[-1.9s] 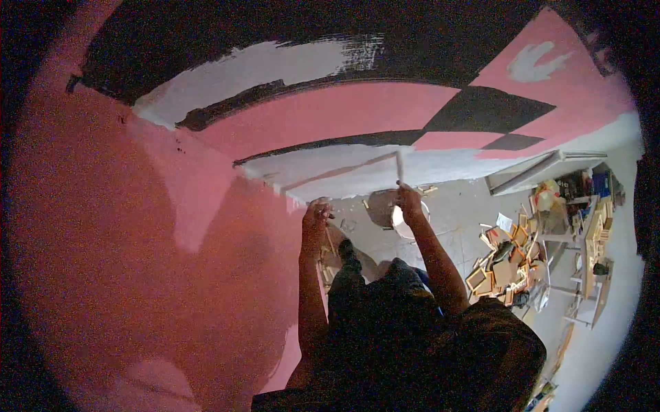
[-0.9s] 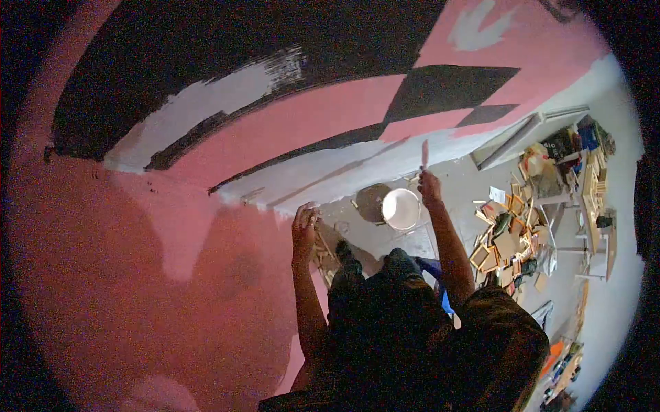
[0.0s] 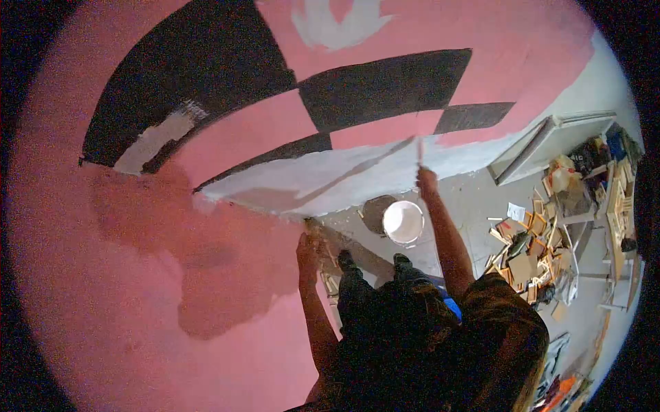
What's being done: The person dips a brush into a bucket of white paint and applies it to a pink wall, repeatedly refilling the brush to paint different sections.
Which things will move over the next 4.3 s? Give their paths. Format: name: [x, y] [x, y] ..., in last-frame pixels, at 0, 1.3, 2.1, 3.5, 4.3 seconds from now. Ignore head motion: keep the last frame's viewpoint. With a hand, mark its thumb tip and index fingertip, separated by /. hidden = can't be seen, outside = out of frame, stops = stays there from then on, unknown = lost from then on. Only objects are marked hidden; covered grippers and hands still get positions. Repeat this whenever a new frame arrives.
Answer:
paintbrush: [421, 153] [396, 153] [414, 151] [468, 250] [468, 292]
left hand: [314, 235]/[316, 230] [336, 238]/[338, 234] [293, 216]/[293, 207] [387, 244]/[383, 239] [353, 313]/[353, 304]
right hand: [420, 168]/[415, 165] [390, 180]/[391, 172] [410, 163]/[408, 165] [463, 260]/[463, 262] [462, 300]/[462, 301]

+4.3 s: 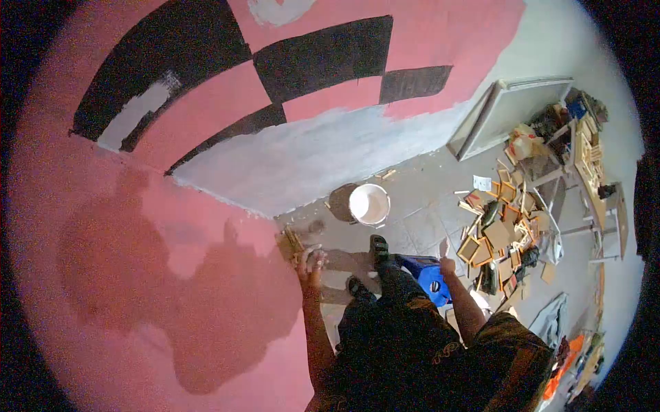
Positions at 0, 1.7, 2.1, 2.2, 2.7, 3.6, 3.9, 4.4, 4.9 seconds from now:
paintbrush: [444, 251] hidden [458, 232] [457, 230] [463, 232] [444, 220] [400, 218] [373, 210] [371, 209]

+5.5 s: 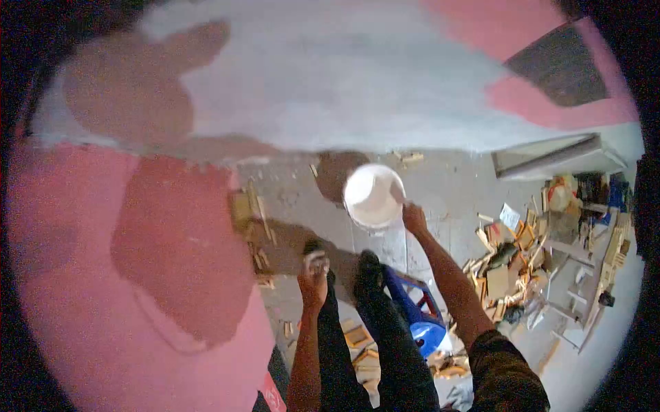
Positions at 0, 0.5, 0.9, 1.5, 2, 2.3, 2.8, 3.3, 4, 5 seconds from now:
paintbrush: [400, 197] [455, 210] [413, 208] [83, 142] hidden hidden hidden hidden [34, 148] hidden
left hand: [325, 262]/[322, 256] [265, 392]/[254, 368] unknown
right hand: [404, 210]/[405, 208] [457, 231]/[456, 229] [434, 261]/[423, 244] [84, 191]/[100, 185] unknown

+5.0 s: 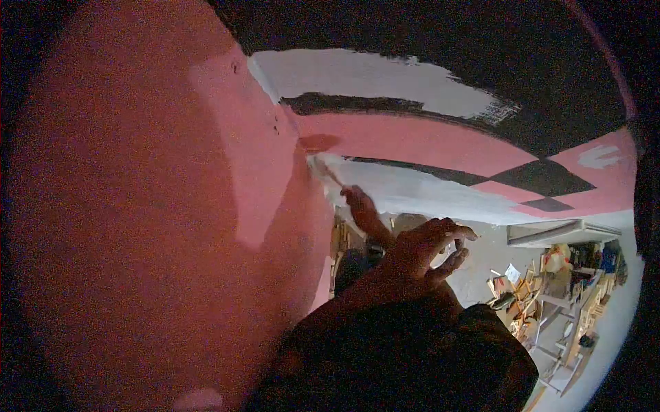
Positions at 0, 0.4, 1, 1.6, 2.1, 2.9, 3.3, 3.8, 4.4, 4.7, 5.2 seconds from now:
paintbrush: [332, 176] [347, 180] [360, 181] [433, 188] [394, 183] [443, 199] [362, 181] [446, 192] [365, 180] [400, 180] [432, 187]
left hand: [465, 256]/[477, 235] [470, 252]/[481, 235] [471, 261]/[481, 243] [464, 259]/[468, 239] [480, 285]/[493, 271] [479, 280]/[486, 265] [473, 280]/[486, 268] [481, 281]/[488, 264] [475, 278]/[488, 263] [472, 269]/[481, 253] [477, 274]/[485, 257]
right hand: [351, 194]/[346, 197] [366, 200]/[363, 203] [369, 201]/[368, 204] [438, 215]/[432, 209] [386, 204]/[380, 204] [438, 220]/[433, 215] [369, 202]/[360, 202] [448, 211]/[439, 207] [374, 205]/[364, 202] [413, 206]/[404, 198] [422, 203]/[417, 197]

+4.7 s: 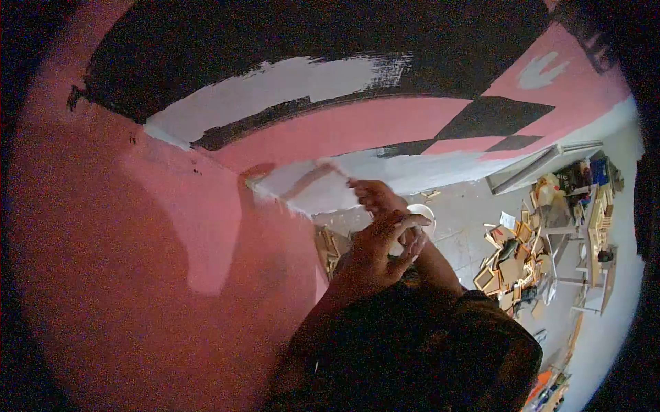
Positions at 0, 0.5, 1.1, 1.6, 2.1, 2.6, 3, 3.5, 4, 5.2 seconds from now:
paintbrush: [339, 173] [375, 168] [395, 166] [346, 174] [373, 169] [386, 167] [409, 169] [366, 192] [452, 265] hidden
left hand: [423, 240]/[427, 220] [430, 244]/[434, 223] [425, 240]/[429, 219] [426, 238]/[431, 217] [424, 233]/[427, 214] [433, 245]/[437, 223] [432, 246]/[437, 227] [466, 269]/[467, 255] [477, 295]/[483, 283] [537, 339]/[541, 325]
right hand: [360, 194]/[350, 189] [369, 187]/[364, 183] [398, 191]/[393, 182] [348, 192]/[342, 195] [384, 187]/[378, 187] [389, 184]/[384, 190] [414, 185]/[410, 186] [381, 212]/[376, 212] [441, 273]/[445, 273] [481, 308]/[484, 308]

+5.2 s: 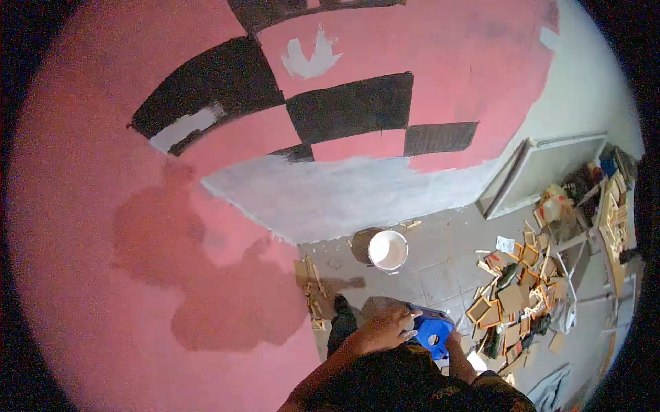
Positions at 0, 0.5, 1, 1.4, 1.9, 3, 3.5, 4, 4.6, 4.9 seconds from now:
paintbrush: hidden hidden [440, 305] [419, 282] [383, 252] [382, 252] [394, 240] [403, 219] [333, 180] [255, 183]
left hand: [419, 330]/[424, 309] [397, 332]/[400, 318] [356, 285]/[361, 273] [352, 253]/[356, 245] [362, 249]/[363, 248] [364, 261]/[365, 260] [359, 259]/[358, 257] [360, 212]/[360, 209] [315, 199]/[317, 198] [241, 202]/[242, 199]
right hand: [447, 331]/[452, 331] [451, 326]/[449, 332] [435, 312]/[435, 318] [416, 296]/[417, 294] [385, 252]/[390, 252] [384, 253]/[389, 253] [400, 243]/[401, 241] [408, 227]/[404, 231] [342, 186]/[336, 193] [263, 188]/[264, 193]

